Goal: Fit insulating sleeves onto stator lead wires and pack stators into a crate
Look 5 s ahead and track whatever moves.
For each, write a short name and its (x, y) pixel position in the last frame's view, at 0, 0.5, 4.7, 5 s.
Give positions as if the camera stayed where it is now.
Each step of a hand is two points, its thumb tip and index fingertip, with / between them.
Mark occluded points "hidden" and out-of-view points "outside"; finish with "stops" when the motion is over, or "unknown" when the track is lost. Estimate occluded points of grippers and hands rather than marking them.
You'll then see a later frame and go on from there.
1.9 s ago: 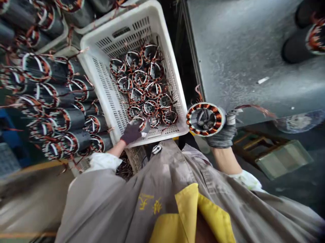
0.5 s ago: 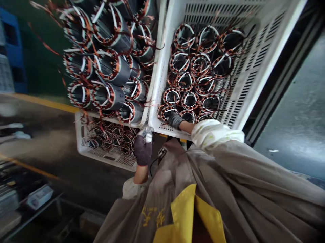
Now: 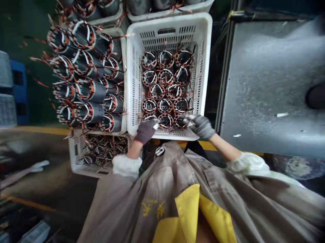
copper-wound stator: hidden outside (316, 68) (251, 81)
left hand: (157, 123)/(155, 125) (229, 94)/(224, 93) (293, 87)/(303, 70) (257, 96)/(269, 80)
right hand: (183, 121)/(183, 119) outside unknown

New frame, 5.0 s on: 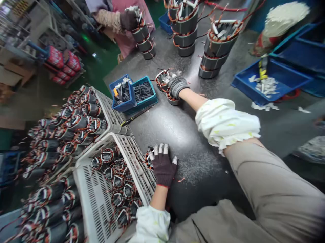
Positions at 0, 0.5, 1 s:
copper-wound stator: (174, 94) (177, 102) (195, 149)
copper-wound stator: (164, 80) (168, 89) (186, 130)
left hand: (173, 157)/(167, 146) (174, 162)/(172, 150) (174, 183)/(175, 172)
right hand: (167, 87)/(167, 86) (170, 96)/(172, 94) (188, 144)/(184, 136)

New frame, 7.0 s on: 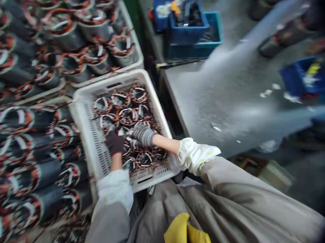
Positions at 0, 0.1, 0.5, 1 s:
left hand: (122, 132)/(117, 129) (126, 133)/(121, 131) (201, 130)/(191, 123) (261, 100)/(259, 94)
right hand: (126, 143)/(127, 137) (141, 145)/(139, 141) (213, 166)/(205, 158) (252, 114)/(247, 107)

